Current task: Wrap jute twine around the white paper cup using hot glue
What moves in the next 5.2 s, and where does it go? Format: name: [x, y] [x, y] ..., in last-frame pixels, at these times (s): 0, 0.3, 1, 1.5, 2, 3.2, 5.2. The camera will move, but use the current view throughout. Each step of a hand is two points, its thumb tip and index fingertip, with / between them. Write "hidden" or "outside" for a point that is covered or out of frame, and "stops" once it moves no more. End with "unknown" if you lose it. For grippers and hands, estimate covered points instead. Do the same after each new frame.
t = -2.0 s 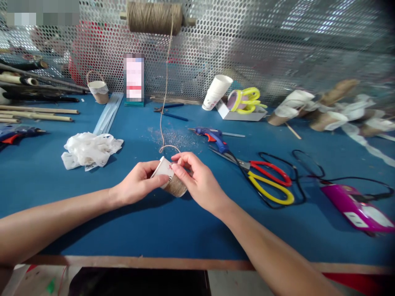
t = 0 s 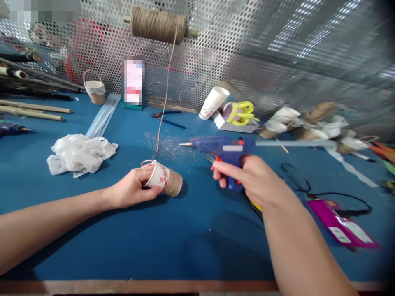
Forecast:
blue hot glue gun: [226, 150] [224, 175] [216, 184] [215, 186] [217, 186] [216, 182] [215, 195]
left hand: [162, 187]/[157, 192] [161, 186]/[163, 185] [161, 186]/[164, 183] [161, 185]/[165, 181] [162, 185]/[165, 181] [161, 188]/[163, 186] [162, 187]/[168, 182]
right hand: [211, 160]/[213, 165] [206, 182]/[208, 190] [205, 192]/[220, 214] [205, 196]/[216, 215] [205, 194]/[209, 206] [204, 191]/[213, 212] [205, 201]/[206, 209]

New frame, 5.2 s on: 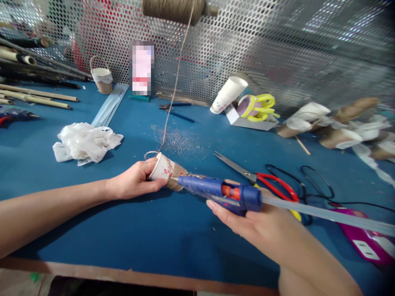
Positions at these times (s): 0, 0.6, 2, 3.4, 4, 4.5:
blue hot glue gun: [224, 194] [230, 181] [226, 178] [225, 190] [228, 178] [222, 174]
left hand: [166, 181]/[172, 176] [165, 184]/[162, 187] [164, 183]/[161, 188] [165, 181]/[170, 181] [165, 183]/[163, 186] [166, 183]/[161, 188]
right hand: [212, 199]/[212, 208] [214, 190]/[216, 205] [212, 185]/[220, 206] [212, 197]/[238, 229] [212, 188]/[233, 211] [209, 184]/[216, 194]

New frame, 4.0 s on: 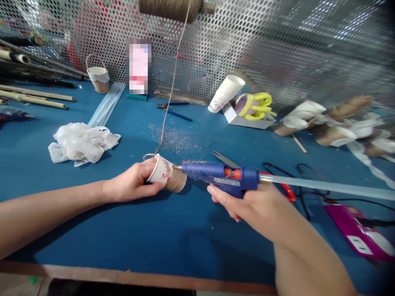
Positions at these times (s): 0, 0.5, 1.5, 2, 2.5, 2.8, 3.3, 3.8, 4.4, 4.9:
white paper cup partly wrapped in twine: [167, 174] [167, 175] [167, 177] [170, 183] [169, 182] [170, 183] [169, 183] [169, 185] [169, 187] [170, 188]
blue hot glue gun: [226, 178] [220, 173] [217, 135] [213, 137] stops
strand of jute twine: [163, 134] [163, 134] [163, 134] [163, 134] [154, 132] [167, 133] [168, 134] [170, 134] stops
left hand: [163, 183]/[161, 186] [164, 183]/[159, 188] [161, 185]/[159, 190] [164, 194]/[161, 198] [163, 192]/[163, 190] [163, 193]/[162, 191] [166, 186]/[164, 189] [167, 185]/[166, 189] [167, 187]/[169, 190] [164, 191]/[163, 197]
right hand: [210, 188]/[231, 210] [207, 183]/[214, 193] [215, 138]/[218, 137] [166, 141]/[165, 154] [166, 153]/[169, 153] [176, 153]/[185, 158] [184, 149]/[192, 158] [185, 150]/[192, 160] [185, 147]/[191, 158] [179, 148]/[188, 159]

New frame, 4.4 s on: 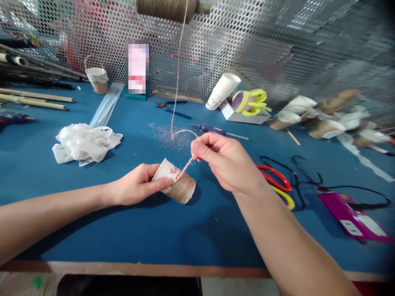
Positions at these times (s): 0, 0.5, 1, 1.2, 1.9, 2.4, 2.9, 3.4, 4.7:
white paper cup partly wrapped in twine: [175, 182] [176, 182] [178, 182] [178, 182] [175, 179] [171, 180] [173, 169] [172, 175] [169, 177]
strand of jute twine: [173, 132] [175, 131] [176, 133] [176, 133] [173, 134] [174, 133] [169, 132] [167, 134] [162, 137]
left hand: [173, 181]/[175, 185] [171, 185]/[170, 191] [170, 188]/[167, 194] [170, 190]/[165, 198] [170, 182]/[170, 184] [172, 167]/[171, 179] [169, 175]/[167, 185] [175, 173]/[175, 175] [174, 181]/[171, 180]
right hand: [190, 142]/[195, 153] [184, 144]/[191, 155] [177, 151]/[186, 159] [175, 154]/[184, 162] [171, 154]/[184, 167] [171, 155]/[181, 165] [179, 150]/[186, 160] [177, 159]/[186, 168] [174, 164]/[181, 171]

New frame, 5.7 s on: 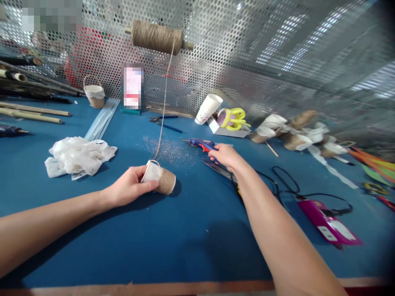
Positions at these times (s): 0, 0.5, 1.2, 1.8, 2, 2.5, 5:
blue hot glue gun: [206, 146] [217, 169] [211, 180] [212, 183] stops
right hand: [203, 149]/[204, 148] [203, 178]/[203, 181] [199, 189]/[222, 214] [201, 192]/[197, 193] [201, 192]/[197, 195] [201, 193]/[210, 211] [203, 192]/[203, 203]

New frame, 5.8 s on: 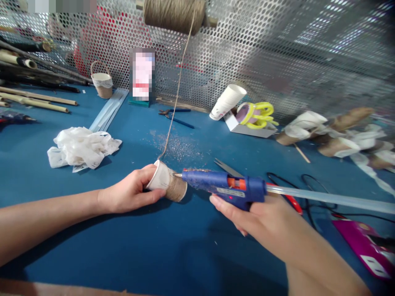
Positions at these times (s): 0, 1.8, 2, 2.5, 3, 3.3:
white paper cup partly wrapped in twine: [168, 181] [166, 179] [168, 179] [167, 177] [167, 175] [177, 198]
blue hot glue gun: [230, 187] [226, 194] [232, 183] [243, 141] [221, 143] [225, 146]
left hand: [164, 192]/[169, 189] [166, 187]/[172, 179] [165, 188]/[169, 182] [162, 188]/[164, 187] [162, 186]/[163, 186] [167, 211]/[169, 212]
right hand: [213, 198]/[241, 229] [211, 206]/[234, 232] [213, 194]/[232, 219] [228, 143]/[226, 145] [216, 141]/[214, 140] [170, 146]/[159, 174]

